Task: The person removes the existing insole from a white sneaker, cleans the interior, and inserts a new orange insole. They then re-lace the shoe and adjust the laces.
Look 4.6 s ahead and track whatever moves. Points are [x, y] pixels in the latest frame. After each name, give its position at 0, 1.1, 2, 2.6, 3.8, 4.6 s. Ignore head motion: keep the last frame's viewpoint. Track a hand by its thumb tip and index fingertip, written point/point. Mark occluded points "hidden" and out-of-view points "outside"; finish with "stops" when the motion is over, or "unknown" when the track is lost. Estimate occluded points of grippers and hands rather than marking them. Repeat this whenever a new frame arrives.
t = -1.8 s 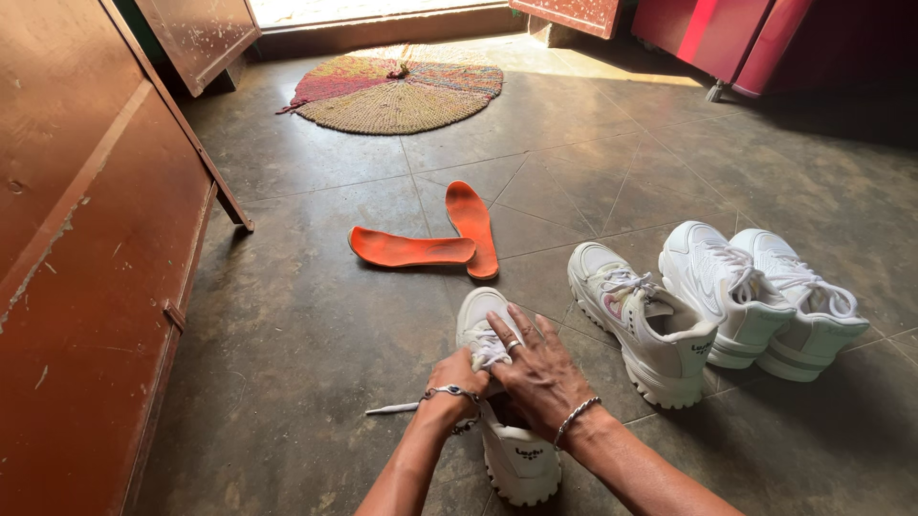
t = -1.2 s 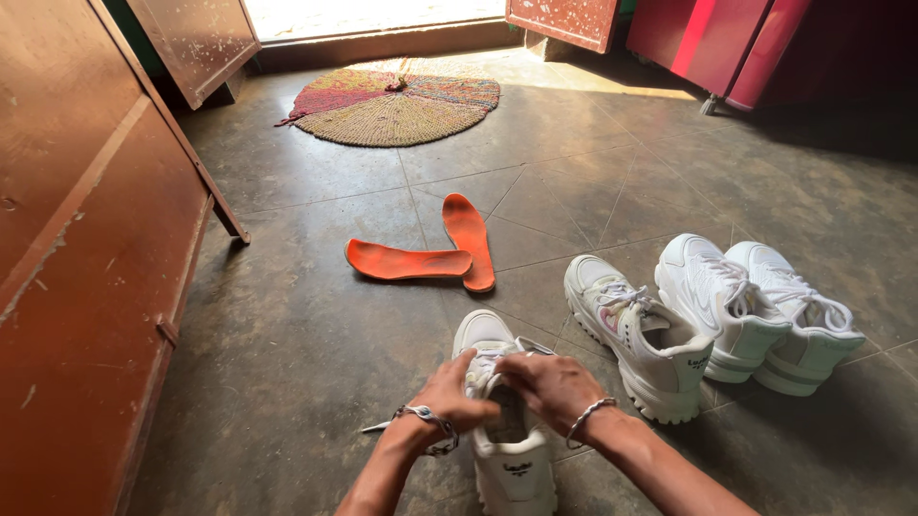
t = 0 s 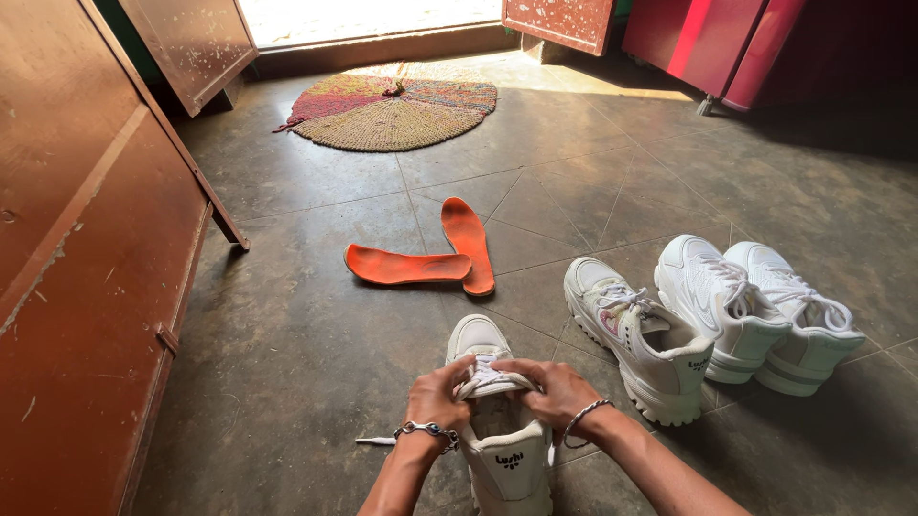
white sneaker with black heel logo: [496, 419] [496, 424] [479, 370] [501, 335] [517, 447] [517, 447]
orange insole with dark underside: [468, 244] [468, 244] [468, 244] [474, 215] [473, 313] [448, 275]
left hand: [458, 404]/[472, 353] [474, 393]/[484, 371] [469, 372]/[467, 340] [506, 346]/[475, 298] [479, 350]/[481, 352] [432, 297]/[440, 261]
right hand: [521, 396]/[491, 362] [522, 401]/[491, 363] [499, 361]/[486, 344] [477, 274]/[472, 265] [490, 399]/[484, 378] [445, 237]/[468, 172]

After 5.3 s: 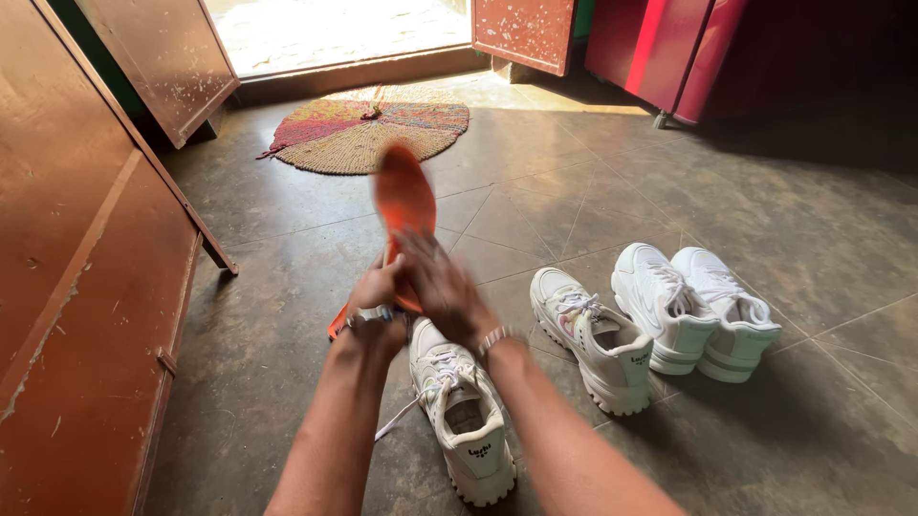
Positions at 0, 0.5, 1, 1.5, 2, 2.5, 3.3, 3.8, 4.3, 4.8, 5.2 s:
orange insole with dark underside: [406, 222] [450, 276] [447, 315] [432, 336] [382, 274] [457, 195] [447, 358] [403, 281] [371, 342] [439, 372] [431, 287]
left hand: [402, 256]/[411, 239] [422, 287]/[443, 288] [421, 308]/[442, 311] [432, 300]/[433, 261] [384, 298]/[396, 293] [405, 313]/[395, 305] [402, 334]/[406, 351] [395, 347]/[365, 298] [343, 325]/[377, 292] [380, 362]/[337, 329] [384, 366]/[350, 340]
right hand: [404, 259]/[389, 228] [425, 267]/[426, 248] [458, 287]/[451, 260] [407, 225]/[440, 159] [431, 279]/[468, 271] [463, 261]/[483, 218] [481, 397]/[470, 358] [446, 319]/[438, 308] [434, 307]/[385, 345] [442, 411]/[456, 360] [433, 352]/[459, 285]

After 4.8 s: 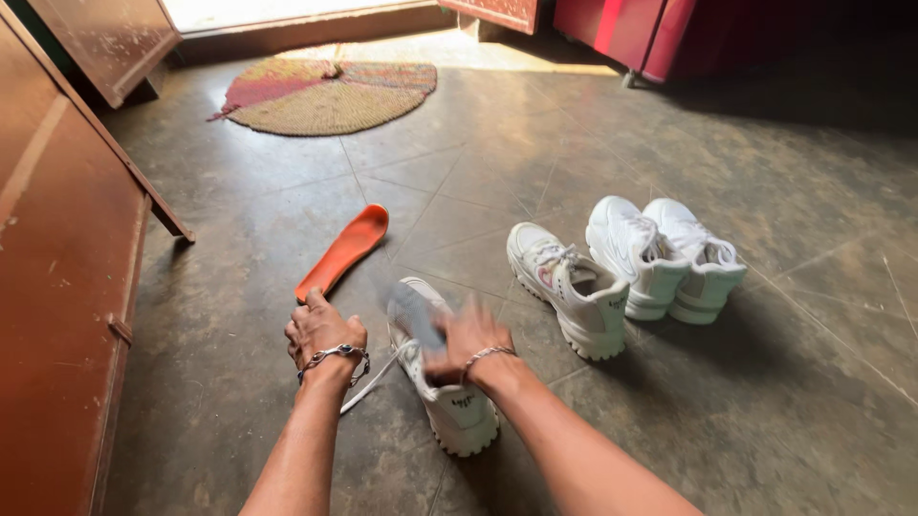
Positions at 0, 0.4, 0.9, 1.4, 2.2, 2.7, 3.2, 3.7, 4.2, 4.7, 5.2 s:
orange insole with dark underside: [419, 322] [407, 235] [408, 231] [396, 203] [426, 333] [332, 261] [354, 266] [424, 310] [373, 284] [405, 292] [344, 282]
left hand: [357, 324]/[311, 293] [361, 328]/[324, 305] [358, 332]/[323, 313] [357, 330]/[325, 314] [356, 331]/[325, 312] [371, 272]/[392, 278] [364, 271]/[369, 274] [313, 312]/[327, 327] [310, 303]/[325, 321] [416, 352]/[393, 253] [326, 251]/[317, 248]
right hand: [422, 366]/[434, 318] [411, 306]/[434, 240] [413, 307]/[435, 235] [414, 254]/[438, 225] [451, 371]/[445, 324] [379, 311]/[391, 252] [401, 288]/[409, 296] [441, 288]/[449, 297] [414, 267]/[419, 284] [414, 266]/[423, 275] [426, 261]/[444, 239]

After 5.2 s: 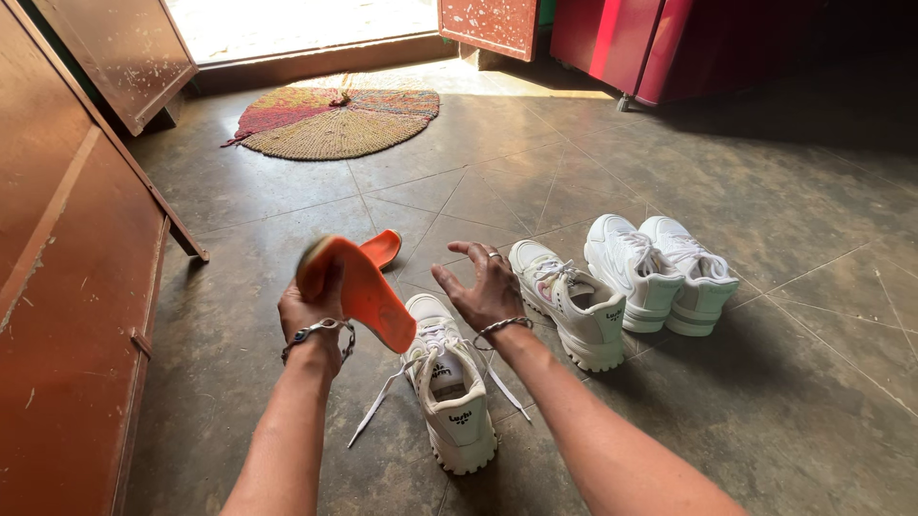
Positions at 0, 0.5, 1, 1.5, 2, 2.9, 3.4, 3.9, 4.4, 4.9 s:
white sneaker with black heel logo: [449, 381] [449, 381] [449, 381] [449, 381] [449, 381] [449, 381] [449, 381] [449, 381] [449, 381] [481, 388]
orange insole with dark underside: [359, 291] [373, 287] [357, 286] [426, 272] [421, 261] [395, 283] [336, 238] [352, 253] [421, 265] [489, 285]
left hand: [342, 262]/[333, 259] [362, 260]/[356, 297] [349, 273]/[354, 276] [301, 300]/[331, 306] [294, 308]/[328, 311] [361, 291]/[365, 315] [345, 277]/[363, 275] [356, 281]/[370, 279] [429, 299]/[439, 303] [476, 365]/[463, 375]
right hand: [435, 272]/[454, 250] [421, 312]/[418, 301] [393, 306]/[393, 317] [463, 260]/[464, 276] [461, 251]/[464, 272] [420, 286]/[427, 279] [376, 334]/[371, 279] [436, 297]/[400, 250] [431, 260]/[432, 247] [476, 294]/[503, 285]

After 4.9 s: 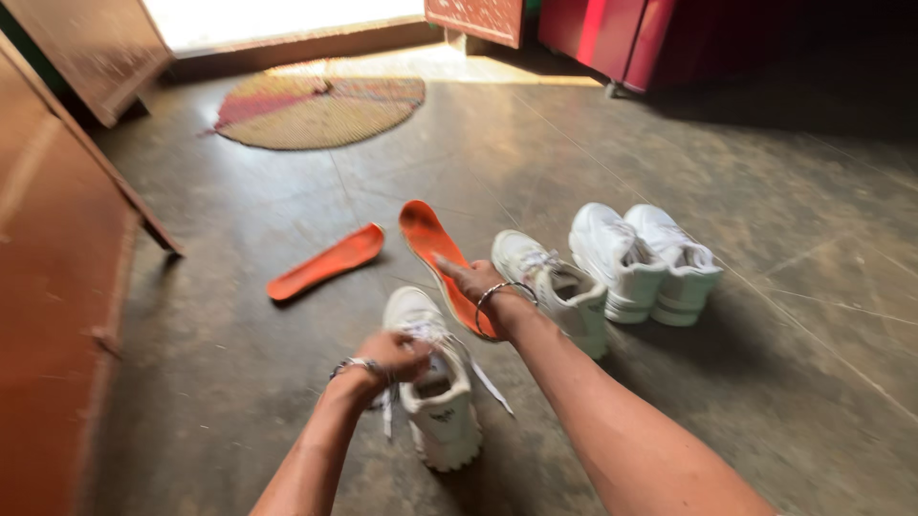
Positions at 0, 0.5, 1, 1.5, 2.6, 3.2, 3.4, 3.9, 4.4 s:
white sneaker with black heel logo: [432, 376] [382, 301] [364, 257] [346, 277] [401, 343] [403, 344] [403, 335] [388, 322] [381, 323]
orange insole with dark underside: [449, 268] [456, 125] [412, 281] [407, 293] [425, 283] [423, 316] [428, 312] [453, 299] [448, 302]
left hand: [437, 350]/[425, 361] [371, 348]/[368, 316] [347, 323]/[365, 295] [338, 332]/[360, 303] [379, 270]/[378, 261] [361, 285]/[359, 286] [387, 320]/[360, 294] [363, 339]/[348, 321] [335, 302]/[325, 309]
right hand: [435, 278]/[464, 268] [448, 194]/[484, 162] [418, 312]/[424, 278] [422, 325]/[443, 312] [418, 321]/[445, 257] [404, 325]/[431, 282] [408, 321]/[436, 285] [431, 302]/[460, 269] [401, 299]/[423, 261]

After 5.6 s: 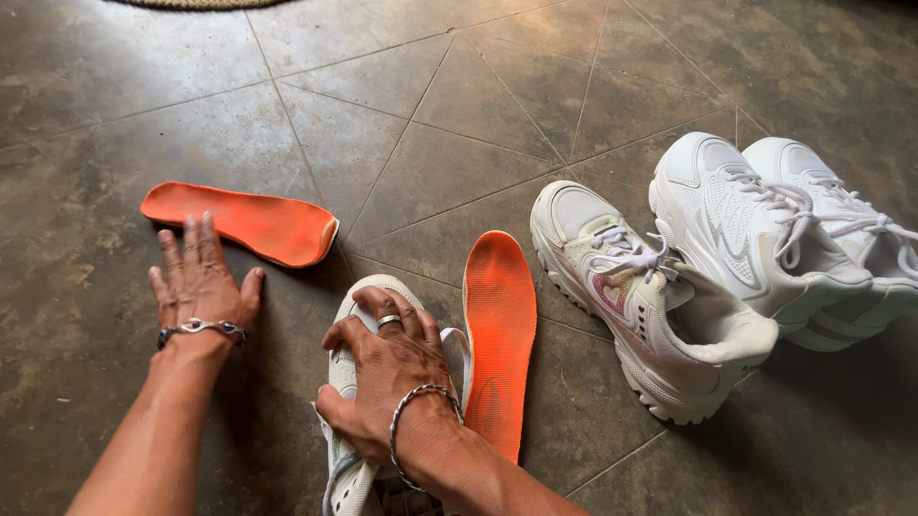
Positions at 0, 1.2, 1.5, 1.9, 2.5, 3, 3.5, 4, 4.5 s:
white sneaker with black heel logo: [376, 423] outside stops
orange insole with dark underside: [241, 222] [250, 261] [390, 299] [319, 377] [284, 345] [213, 319] [371, 379] [375, 356] [297, 312]
left hand: [261, 271]/[201, 210] [114, 213]/[172, 245] [254, 304]/[192, 291] [289, 464]/[309, 406] [252, 422]/[284, 378] [83, 472]/[243, 373] outside/[382, 475] [270, 457]/[352, 408] [272, 397]/[287, 348]
right hand: [324, 397]/[334, 344] [338, 487]/[408, 324] [359, 469]/[364, 420] outside/[426, 447] [468, 496]/[532, 296] outside outside/[380, 389] [334, 508]/[371, 318] outside/[351, 452]

